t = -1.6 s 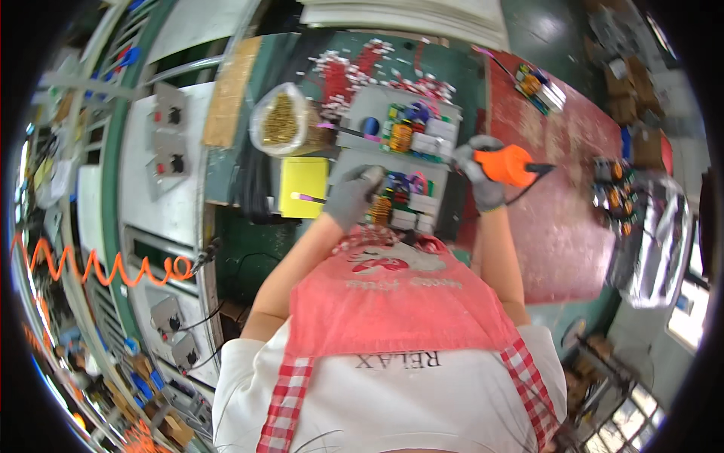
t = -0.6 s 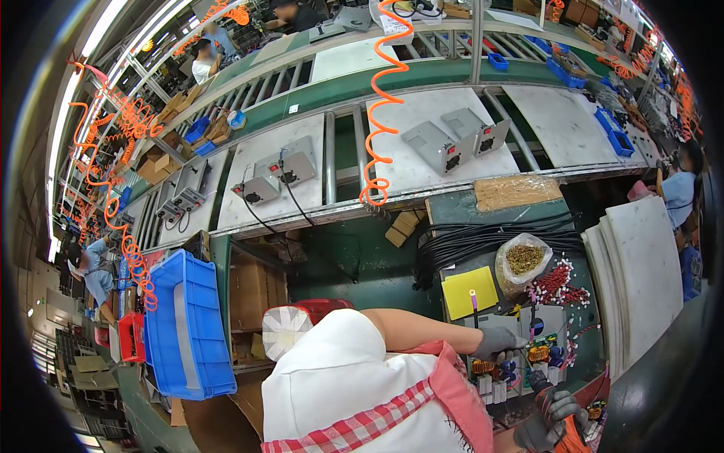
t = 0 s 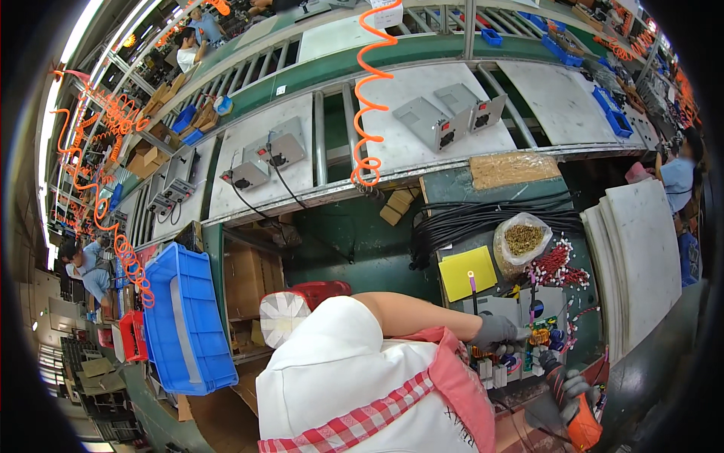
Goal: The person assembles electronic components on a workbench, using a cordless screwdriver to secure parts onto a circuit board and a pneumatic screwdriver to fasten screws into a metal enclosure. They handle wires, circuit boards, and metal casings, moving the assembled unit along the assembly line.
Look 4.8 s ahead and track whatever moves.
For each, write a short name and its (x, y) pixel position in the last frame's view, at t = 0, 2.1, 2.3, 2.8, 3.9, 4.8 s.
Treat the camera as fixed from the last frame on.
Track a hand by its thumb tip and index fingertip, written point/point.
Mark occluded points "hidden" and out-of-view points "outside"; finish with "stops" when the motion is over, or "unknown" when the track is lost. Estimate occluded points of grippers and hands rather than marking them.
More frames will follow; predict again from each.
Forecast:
orange electric screwdriver: (572, 403) (576, 328) (581, 331) (562, 419) (589, 403) (603, 381)
left hand: (529, 334)/(523, 345) (498, 316)/(500, 320) (497, 315)/(501, 320) (516, 321)/(513, 331) (525, 301)/(520, 314) (512, 297)/(500, 292)
right hand: (563, 364)/(565, 357) (555, 319)/(565, 312) (567, 320)/(576, 314) (564, 409)/(589, 398) (591, 387)/(601, 388) (598, 363)/(603, 365)

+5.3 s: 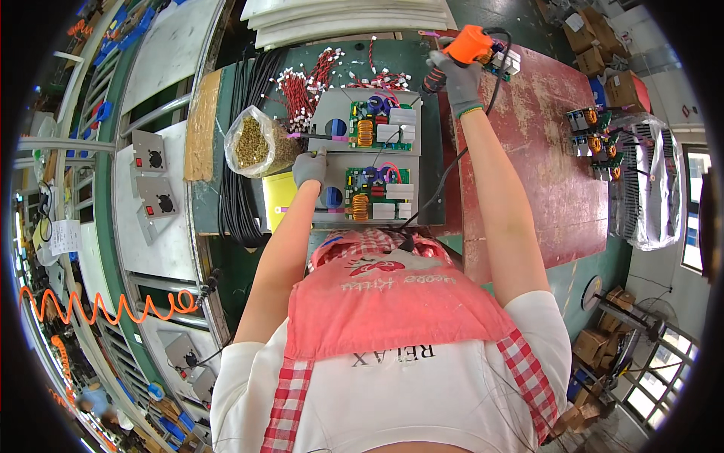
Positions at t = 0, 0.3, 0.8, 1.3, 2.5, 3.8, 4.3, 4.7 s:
orange electric screwdriver: (459, 53) (439, 49) (566, 207) (516, 205) (507, 212) stops
bunch of red wires with white connectors: hidden hidden hidden hidden hidden (263, 102) (286, 103) (275, 97)
red wire with white connectors: (371, 55) (371, 55) (371, 55) (371, 55) (371, 55) (374, 48) (356, 77) (362, 85)
left hand: (323, 148)/(321, 161) (324, 148)/(322, 161) (241, 138)/(247, 136) (235, 186)/(243, 183) (313, 207)/(307, 206) (270, 108)/(267, 109) (293, 104)/(283, 108) (276, 96)/(270, 98)
right hand: (433, 54)/(439, 45) (419, 57)/(425, 50) (584, 210)/(578, 205) (502, 197)/(499, 194) (315, 201)/(326, 196) (371, 61)/(380, 57) (365, 85)/(365, 80) (368, 98)/(366, 87)

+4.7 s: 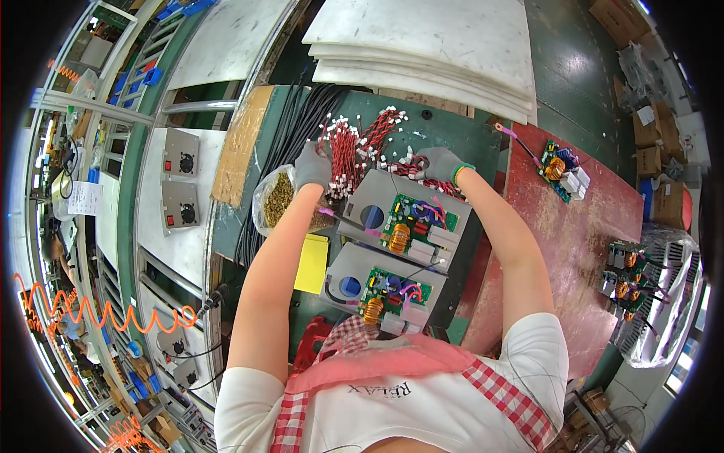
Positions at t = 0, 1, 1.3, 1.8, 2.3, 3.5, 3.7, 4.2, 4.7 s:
bunch of red wires with white connectors: (320, 149) (318, 286) (320, 299) (309, 308) (310, 303) (318, 297) (321, 306) stops
red wire with white connectors: (416, 163) (431, 193) (334, 342) (296, 293) (396, 178) hidden hidden (380, 199) (380, 199)
left hand: (321, 149)/(315, 148) (312, 281)/(333, 281) (324, 281)/(344, 286) (322, 312)/(331, 305) (321, 313)/(328, 311) (319, 301)/(330, 307) (317, 305)/(328, 312) (318, 313)/(329, 314) (321, 314)/(334, 309)
right hand: (418, 178)/(420, 162) (423, 200)/(422, 183) (357, 330)/(335, 317) (340, 314)/(333, 300) (408, 211)/(405, 206) (403, 214)/(391, 212) (391, 212)/(380, 207) (315, 303)/(314, 294) (375, 287)/(375, 277)

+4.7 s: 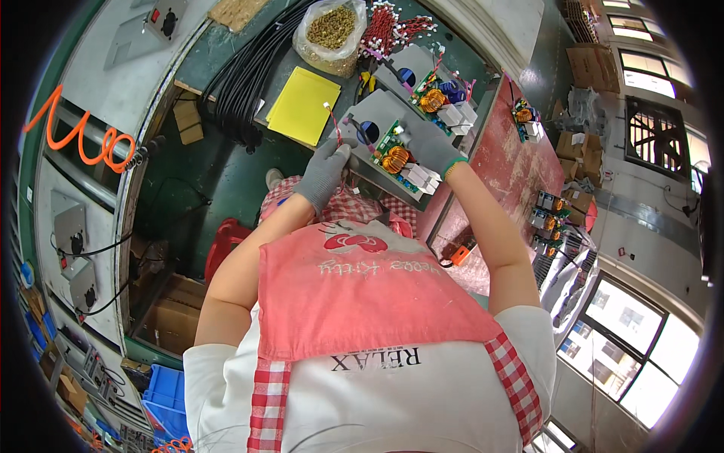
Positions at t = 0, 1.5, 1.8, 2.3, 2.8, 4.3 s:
bunch of red wires with white connectors: (338, 138) (338, 144) (345, 134) (360, 154) (336, 161) (342, 178)
left hand: (348, 146)/(358, 147) (342, 151)/(354, 154) (347, 147)/(361, 152) (363, 166)/(372, 168) (335, 161)/(348, 169) (346, 166)/(355, 174)
right hand: (403, 135)/(401, 127) (389, 143)/(388, 140) (377, 133)/(379, 130) (389, 118)/(381, 111) (393, 159)/(392, 154) (333, 148)/(334, 140)

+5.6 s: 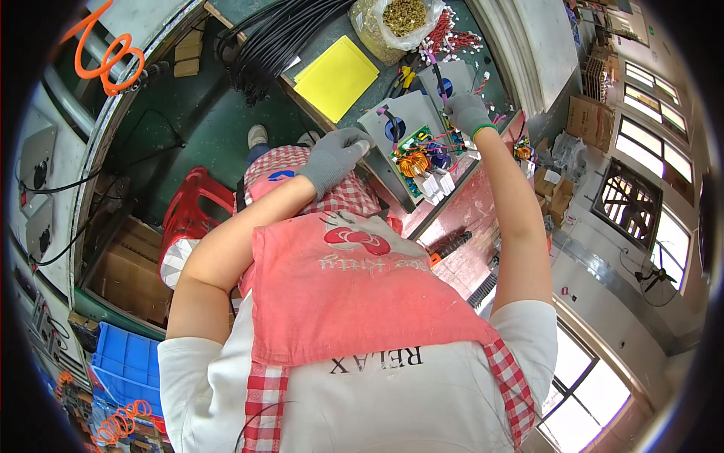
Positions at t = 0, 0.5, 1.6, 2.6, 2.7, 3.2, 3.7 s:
left hand: (363, 144)/(368, 145) (364, 141)/(367, 143) (332, 127)/(341, 134) (331, 127)/(336, 131) (321, 129)/(327, 132) (345, 158)/(347, 160) (386, 189)/(395, 180)
right hand: (453, 111)/(451, 111) (451, 103)/(448, 101) (419, 66)/(417, 64) (424, 69)/(426, 76) (419, 59)/(422, 66) (448, 71)/(448, 70) (479, 142)/(473, 139)

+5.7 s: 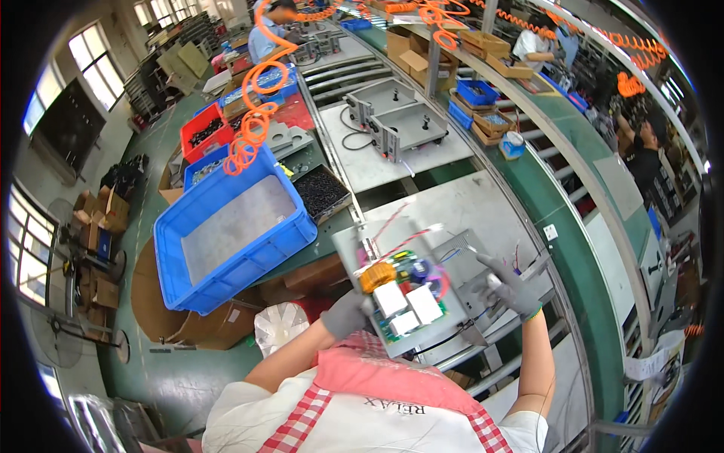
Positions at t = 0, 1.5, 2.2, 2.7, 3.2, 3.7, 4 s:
circuit board on gray metal plate: (398, 289) (450, 263) (455, 258) (452, 268) stops
circuit board on gray metal plate: (481, 277) (518, 281) (488, 313) stops
gray metal enclosure with power cord: (452, 328) (459, 279) (464, 279) (458, 284) stops
gray metal enclosure with power cord: (498, 304) (501, 305) (494, 324) stops
pneumatic screwdriver with orange coiled hose: hidden hidden hidden hidden (437, 436) (500, 412) (487, 393)
left hand: (370, 303)/(387, 287) (463, 318)/(482, 318) (474, 290)/(491, 272) (332, 197)/(327, 191) (322, 184)/(323, 185) (312, 170)/(313, 176) (315, 170)/(317, 174)
right hand: (488, 284)/(484, 263) (516, 281)/(536, 279) (497, 343)/(514, 341) (427, 425)/(427, 433) (428, 445)/(430, 448) (466, 441)/(483, 418) (455, 411)/(470, 394)

